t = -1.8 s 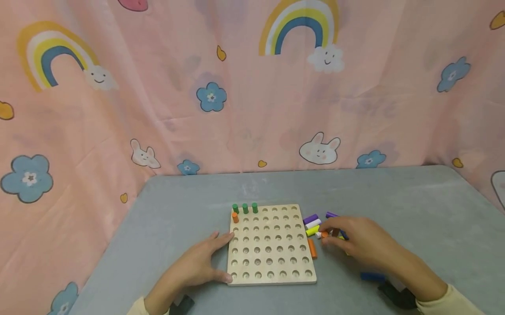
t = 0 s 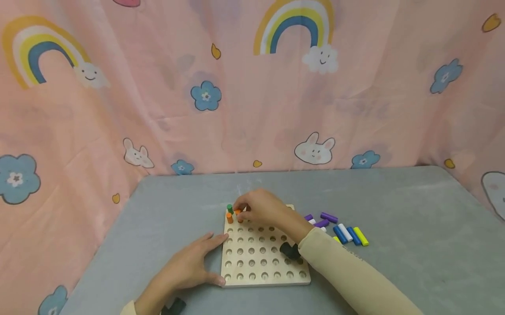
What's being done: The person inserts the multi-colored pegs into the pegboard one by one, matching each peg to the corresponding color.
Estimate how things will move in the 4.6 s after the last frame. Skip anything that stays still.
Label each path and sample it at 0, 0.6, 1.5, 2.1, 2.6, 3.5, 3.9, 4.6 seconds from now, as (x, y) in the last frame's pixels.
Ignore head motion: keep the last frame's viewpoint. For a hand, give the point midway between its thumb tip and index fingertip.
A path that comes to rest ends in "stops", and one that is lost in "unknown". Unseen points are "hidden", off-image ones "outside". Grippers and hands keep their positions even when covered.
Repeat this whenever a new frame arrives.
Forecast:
right hand: (243, 214) (243, 217) (286, 233) (307, 254) (308, 250) (316, 248) (315, 250) (314, 245)

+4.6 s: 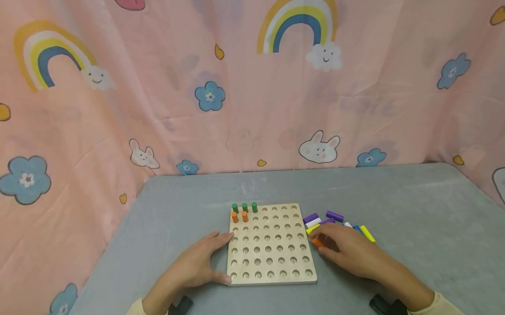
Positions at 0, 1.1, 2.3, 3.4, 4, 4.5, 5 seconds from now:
orange peg: (318, 243) (320, 240) (272, 219) (255, 214) stops
right hand: (320, 244) (321, 242) (275, 220) (259, 214) (260, 215) (279, 210) (321, 223)

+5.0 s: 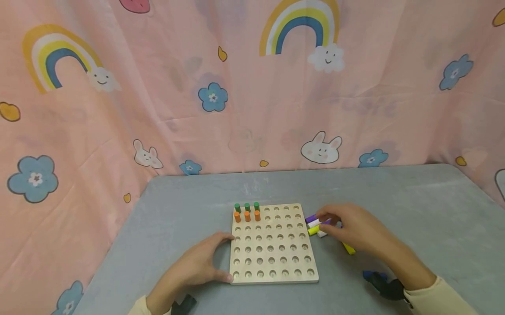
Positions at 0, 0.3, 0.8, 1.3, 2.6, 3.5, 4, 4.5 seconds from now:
blue peg: (374, 276) (374, 276) (374, 276) (369, 273) (350, 248) (308, 234) (269, 224) (246, 222)
right hand: (322, 223) (340, 233) (362, 230) (363, 265) (348, 252) (310, 234) (273, 224) (249, 219)

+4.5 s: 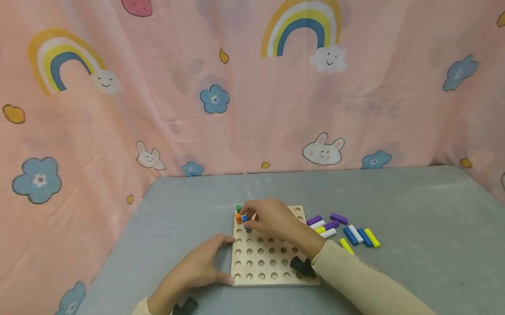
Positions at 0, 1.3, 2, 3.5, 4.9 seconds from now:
right hand: (250, 221) (246, 225) (309, 240) (365, 239) (360, 236)

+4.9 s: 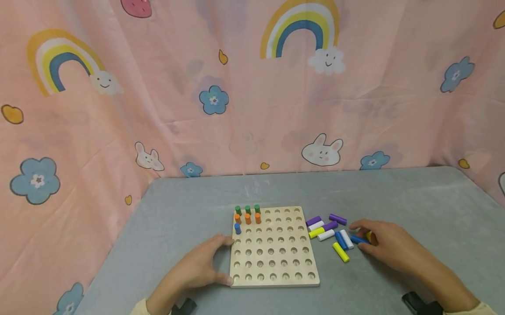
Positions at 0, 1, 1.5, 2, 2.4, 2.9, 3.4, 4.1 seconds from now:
blue peg: (359, 241) (357, 235) (359, 236) (358, 228) (342, 220) (311, 220) (287, 223) (250, 225)
right hand: (359, 237) (357, 235) (360, 236) (359, 226) (343, 220) (315, 219) (291, 222) (253, 225)

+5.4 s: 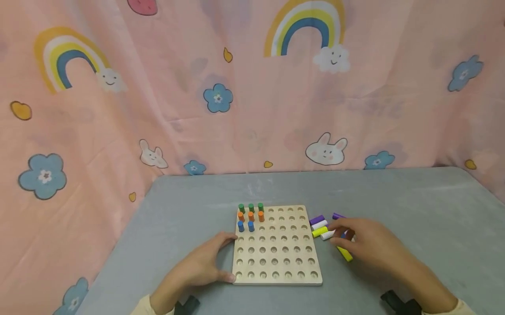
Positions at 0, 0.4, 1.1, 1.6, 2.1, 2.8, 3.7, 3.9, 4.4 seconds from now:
blue peg: (345, 236) (342, 235) (346, 238) (350, 239) (349, 231) (346, 234) (315, 219) (303, 220) (281, 222)
right hand: (333, 237) (343, 236) (350, 238) (349, 237) (350, 233) (350, 233) (318, 217) (307, 218) (285, 222)

